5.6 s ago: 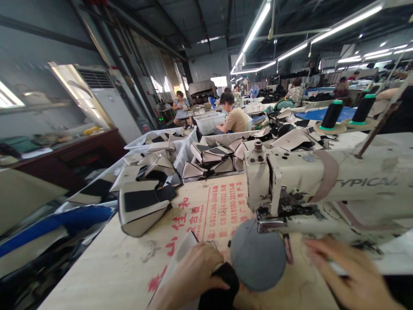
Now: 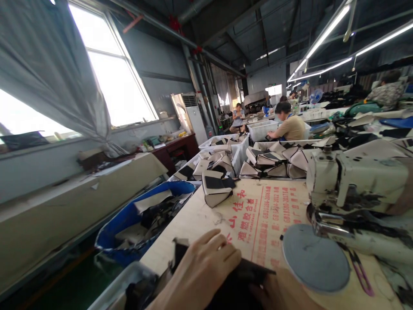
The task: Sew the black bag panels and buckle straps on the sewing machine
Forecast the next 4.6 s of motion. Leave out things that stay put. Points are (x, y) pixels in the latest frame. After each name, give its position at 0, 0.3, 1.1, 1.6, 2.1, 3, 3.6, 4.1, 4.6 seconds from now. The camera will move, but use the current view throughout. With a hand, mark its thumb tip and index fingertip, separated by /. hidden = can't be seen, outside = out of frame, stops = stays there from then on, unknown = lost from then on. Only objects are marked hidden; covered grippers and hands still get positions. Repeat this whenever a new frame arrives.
black and beige bag panel: (223, 282) (266, 257) (273, 257) (283, 259) (303, 266) (318, 261) (313, 248) (305, 247) (311, 255)
black strap with gold buckle: hidden hidden (313, 245) (311, 237) (335, 275) (330, 259) (326, 250) stops
left hand: (239, 264)/(239, 263) (255, 239)/(247, 242) unknown
right hand: (252, 291)/(251, 275) (300, 254)/(291, 250) (326, 262)/(314, 237) (319, 253)/(314, 231) (336, 244)/(322, 226) (323, 243)/(323, 243) (327, 234)/(328, 237) (325, 229)/(328, 228) (328, 225)/(333, 233)

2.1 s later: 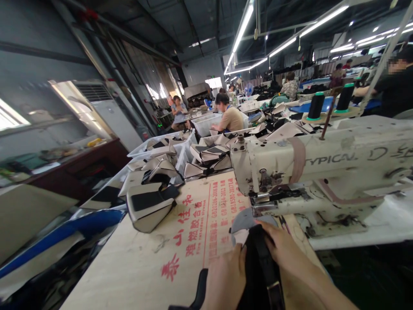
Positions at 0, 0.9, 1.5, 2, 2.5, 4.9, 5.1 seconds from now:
black and beige bag panel: (242, 280) (255, 264) (250, 252) (244, 255) (247, 264) (213, 200) (209, 204)
black strap with gold buckle: (269, 271) (263, 257) (260, 248) (260, 244) (259, 250) hidden (237, 204)
left hand: (242, 251)/(245, 252) (252, 244)/(252, 233) (256, 215)/(254, 228) (253, 216)/(248, 227) (250, 229)/(255, 221) (241, 195)/(239, 198) (250, 213)/(243, 216)
right hand: (266, 237)/(256, 223) (257, 241)/(258, 240) (260, 230)/(262, 231) (257, 225)/(260, 222) (258, 222)/(264, 226) (255, 207)/(250, 210) (255, 208)/(251, 212)

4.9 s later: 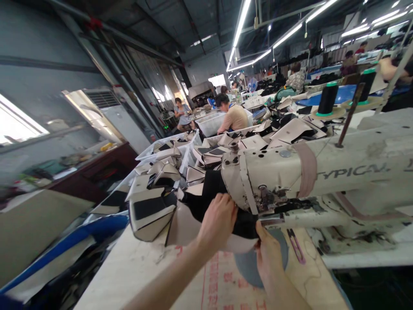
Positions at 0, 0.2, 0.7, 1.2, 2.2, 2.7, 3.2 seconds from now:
black and beige bag panel: (210, 215) (207, 219) (211, 221) (209, 222) (211, 218) (216, 221) (216, 224)
black strap with gold buckle: hidden (238, 218) (227, 217) (235, 216) (233, 212) (231, 211) (230, 215)
left hand: (241, 211)/(239, 212) (252, 231)/(245, 232) (248, 216)/(251, 220) stops
right hand: (258, 222)/(253, 224) (259, 223)/(255, 226) (257, 224)/(254, 226) (256, 225)/(255, 230) (258, 222)/(264, 237) unknown

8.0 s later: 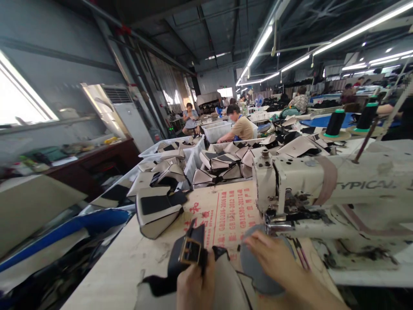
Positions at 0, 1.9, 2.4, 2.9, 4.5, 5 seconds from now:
black and beige bag panel: (190, 282) (273, 294) (272, 283) (271, 271) hidden hidden
left hand: (214, 258)/(214, 272) (260, 268)/(259, 275) (263, 232)/(263, 240) (241, 222)/(242, 227) unknown

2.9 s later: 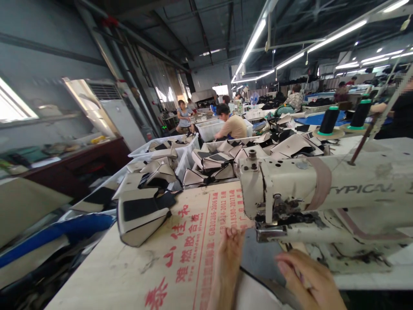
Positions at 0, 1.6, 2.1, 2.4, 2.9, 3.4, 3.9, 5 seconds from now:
black and beige bag panel: (258, 295) hidden hidden hidden outside outside outside outside

